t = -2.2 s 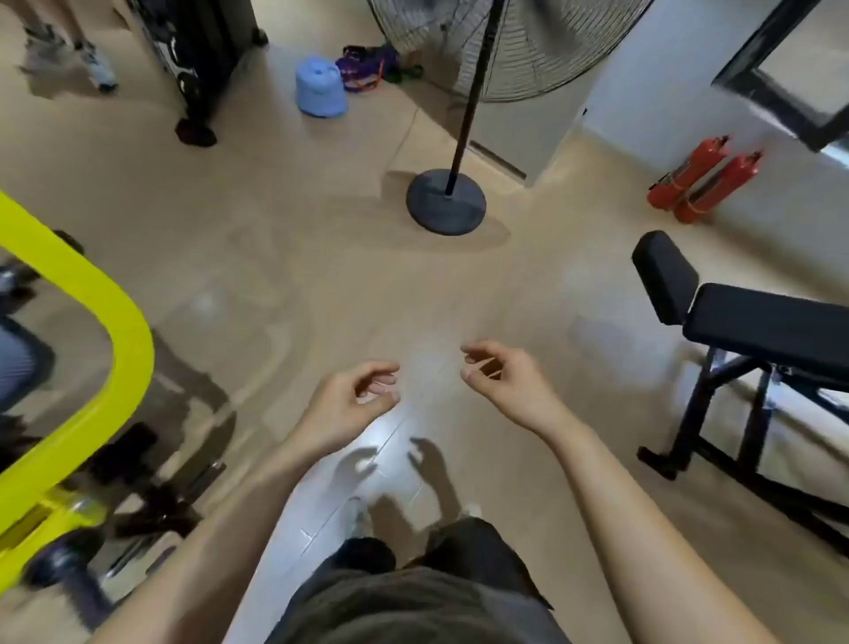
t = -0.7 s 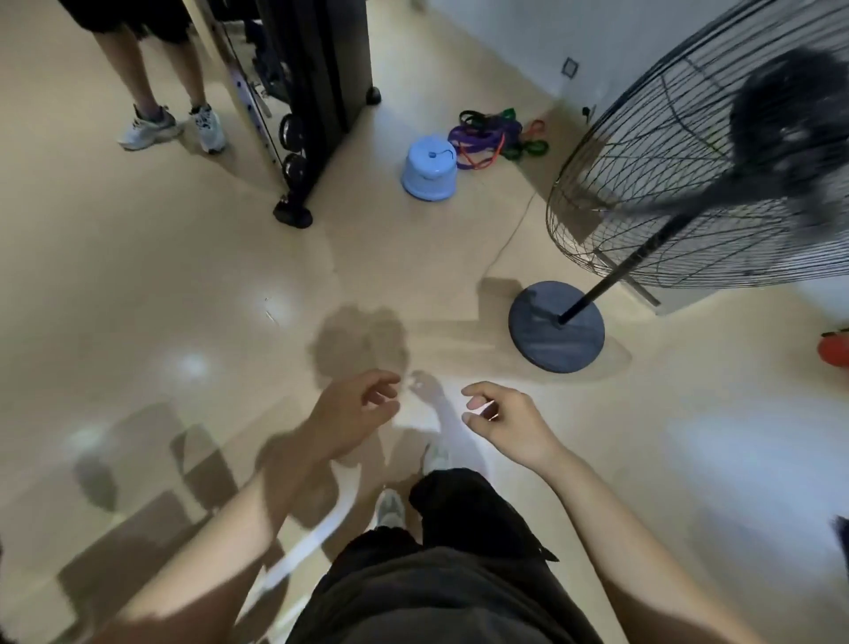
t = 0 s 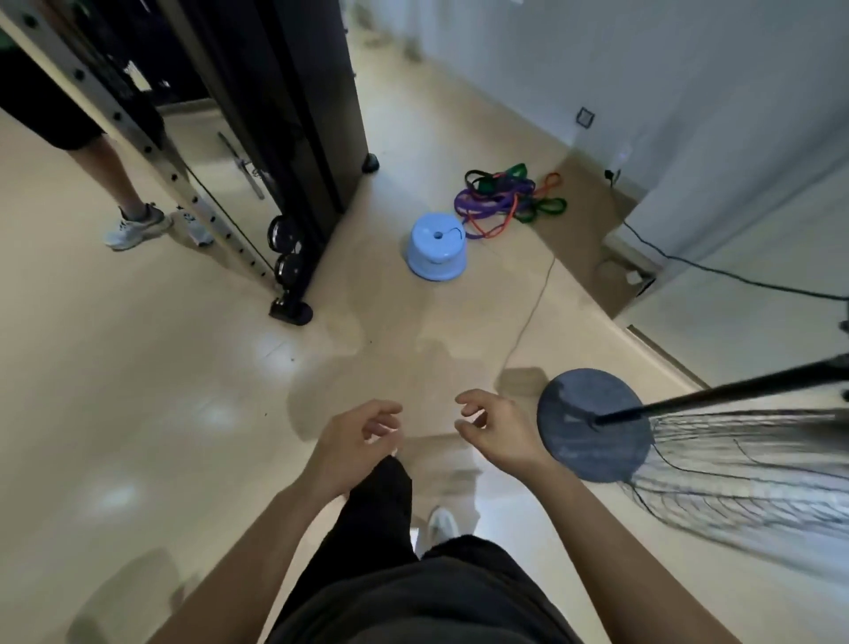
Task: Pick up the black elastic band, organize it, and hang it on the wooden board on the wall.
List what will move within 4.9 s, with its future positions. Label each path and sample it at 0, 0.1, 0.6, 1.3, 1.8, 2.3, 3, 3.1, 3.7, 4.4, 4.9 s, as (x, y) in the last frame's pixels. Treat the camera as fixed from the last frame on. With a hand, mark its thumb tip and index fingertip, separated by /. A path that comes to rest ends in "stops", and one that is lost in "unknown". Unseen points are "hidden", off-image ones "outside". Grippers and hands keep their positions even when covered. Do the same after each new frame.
black elastic band: (494, 190) (494, 190) (494, 190) (494, 190) (494, 190) (494, 190) (494, 190) (505, 189) (503, 169) (530, 104) (523, 114)
left hand: (397, 438)/(406, 414) (392, 392)/(400, 368) (403, 205)/(413, 190) (428, 69)/(434, 60) (492, 11)/(499, 11) (533, 32)/(534, 35) (497, 187)/(495, 186) (495, 192)/(493, 187) (495, 154)/(501, 151) (528, 70)/(541, 61) (545, 54)/(549, 48)
right hand: (459, 423)/(456, 403) (454, 380)/(454, 363) (472, 231)/(474, 226) (496, 75)/(498, 76) (524, 37)/(527, 35) (557, 64)/(556, 66) (505, 190)/(509, 194) (505, 195)/(508, 197) (513, 158)/(519, 158) (540, 79)/(543, 76) (539, 78)/(541, 79)

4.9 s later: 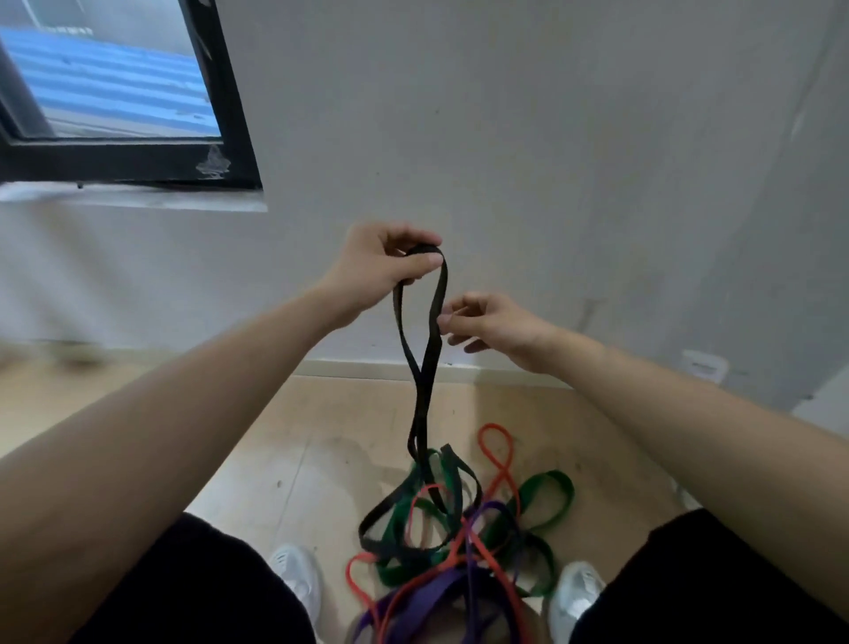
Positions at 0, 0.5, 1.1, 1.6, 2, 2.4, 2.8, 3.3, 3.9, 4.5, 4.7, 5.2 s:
black elastic band: (423, 405) (458, 430) (434, 411) (429, 427) (428, 435) (417, 429) (421, 416) (451, 375) (466, 370) (460, 371) (458, 359) (485, 340)
left hand: (435, 262)/(437, 246) (407, 309)/(411, 306) (416, 244)/(423, 258) (410, 284)/(404, 276) (399, 280)/(398, 271) (419, 279)/(423, 272) (416, 237)/(420, 238) (319, 213)/(330, 214) (436, 310)/(442, 269) (442, 266)/(450, 256) (422, 237)/(429, 226) (388, 279)/(388, 260)
right hand: (439, 321)/(440, 319) (453, 314)/(455, 317) (439, 294)/(441, 291) (435, 303)/(464, 296) (444, 293)/(450, 292) (443, 292)/(449, 288) (428, 280)/(428, 306) (440, 320)/(442, 342) (446, 259)/(450, 286) (461, 261)/(468, 293) (452, 274)/(460, 305) (469, 270)/(476, 292)

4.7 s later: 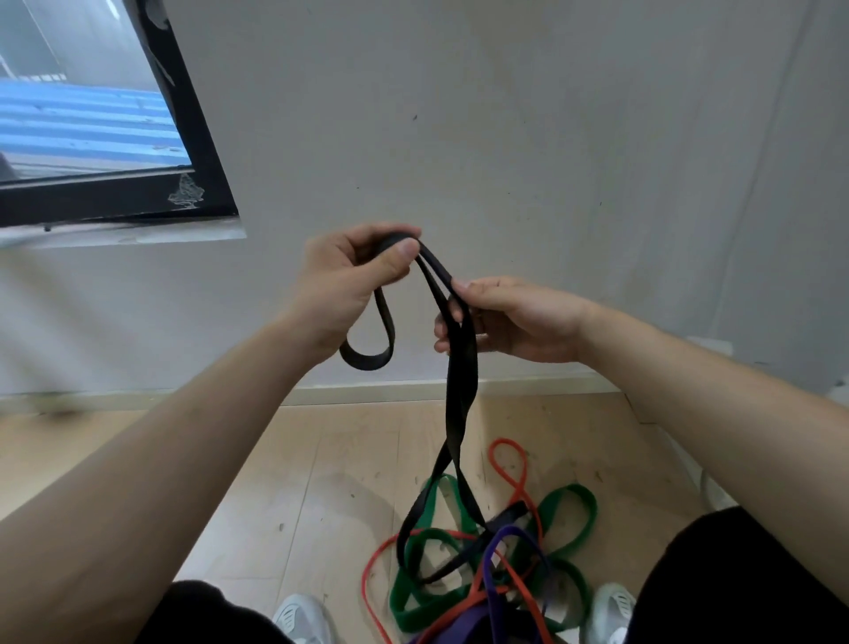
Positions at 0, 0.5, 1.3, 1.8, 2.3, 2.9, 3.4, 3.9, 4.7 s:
black elastic band: (462, 378) (488, 354) (465, 347) (491, 278) (467, 333) (465, 298) (463, 323) (443, 301) (441, 293)
left hand: (410, 249)/(417, 236) (376, 299)/(376, 278) (377, 238)/(377, 220) (394, 284)/(393, 261) (439, 283)/(441, 267) (370, 270)/(377, 257) (449, 311)/(451, 298) (436, 307)/(449, 289) (449, 314)/(449, 290)
right hand: (448, 287)/(460, 321) (466, 281)/(476, 304) (455, 319)/(463, 350) (475, 237)/(479, 266) (452, 283)/(452, 313) (468, 302)/(477, 326) (447, 304)/(448, 328) (450, 301)/(462, 336) (457, 283)/(468, 317)

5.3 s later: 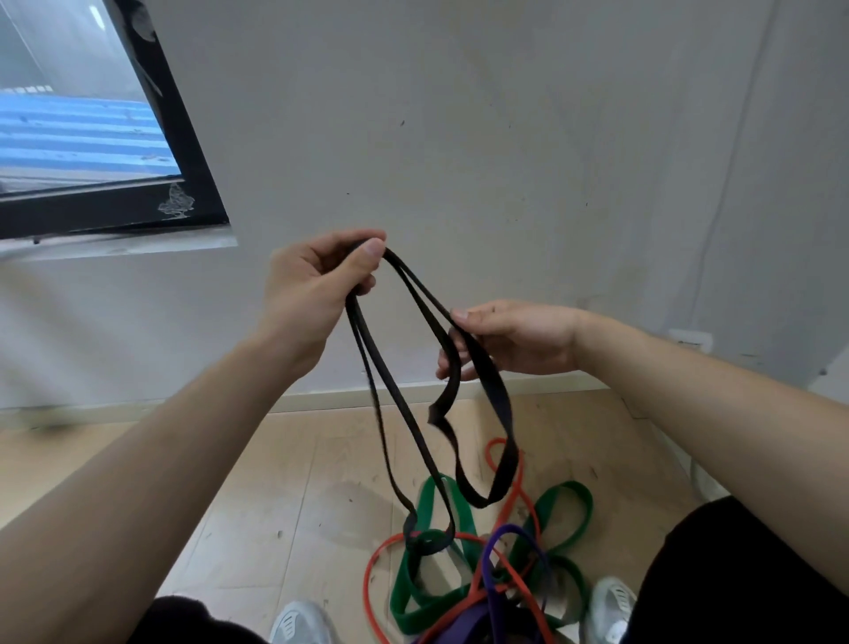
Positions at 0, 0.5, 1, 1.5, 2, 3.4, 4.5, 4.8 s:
black elastic band: (378, 252) (409, 285) (382, 293) (372, 329) (389, 353) (340, 329) (328, 325) (331, 327)
left hand: (373, 248)/(381, 237) (410, 305)/(408, 285) (407, 274)/(414, 268) (415, 312)/(415, 287) (440, 312)/(446, 304) (361, 254)/(367, 261) (343, 249)/(346, 258) (348, 249)/(353, 257)
right hand: (445, 320)/(461, 350) (459, 293)/(480, 311) (455, 302)/(469, 341) (461, 298)/(478, 324) (449, 302)/(457, 335) (479, 330)/(473, 310) (495, 302)/(489, 297) (492, 303)/(500, 281)

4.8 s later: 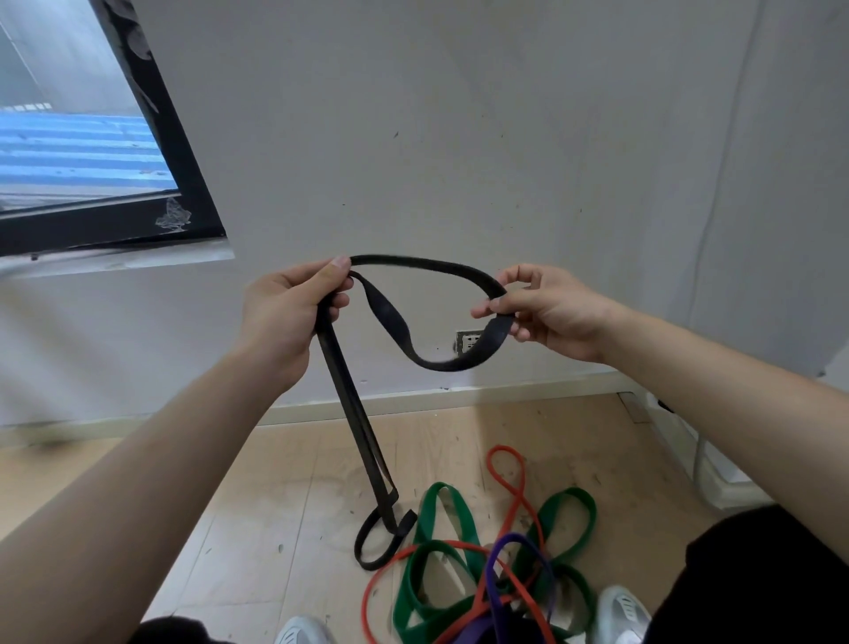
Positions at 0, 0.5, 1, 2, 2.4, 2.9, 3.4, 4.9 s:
black elastic band: (328, 339) (326, 341) (369, 365) (396, 300) (426, 283) (449, 267) (435, 269) (460, 287)
left hand: (344, 261)/(349, 269) (346, 268)/(349, 273) (408, 299)/(411, 290) (414, 312)/(417, 303) (434, 294)/(443, 283) (431, 347)/(409, 324) (413, 293)/(412, 276) (469, 342)/(461, 306)
right hand: (488, 311)/(496, 289) (501, 332)/(484, 307) (426, 341)/(416, 306) (523, 262)/(519, 254) (467, 319)/(456, 300) (474, 241)/(476, 232) (511, 325)/(498, 303) (467, 298)/(457, 279)

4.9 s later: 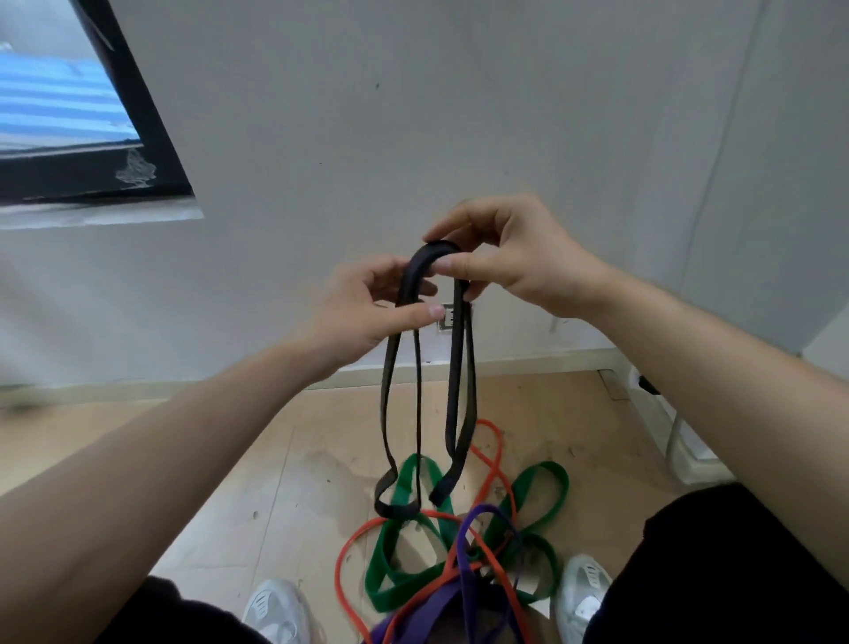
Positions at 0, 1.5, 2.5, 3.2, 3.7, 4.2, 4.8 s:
black elastic band: (434, 252) (415, 289) (450, 273) (421, 234) (344, 46) outside outside
left hand: (441, 312)/(435, 274) (439, 304)/(444, 288) (451, 314)/(451, 302) (415, 251)/(420, 234) (329, 64)/(308, 54) outside outside
right hand: (440, 264)/(431, 244) (529, 351)/(508, 320) (531, 236)/(518, 243) (449, 274)/(447, 257) (392, 74)/(396, 33) outside outside

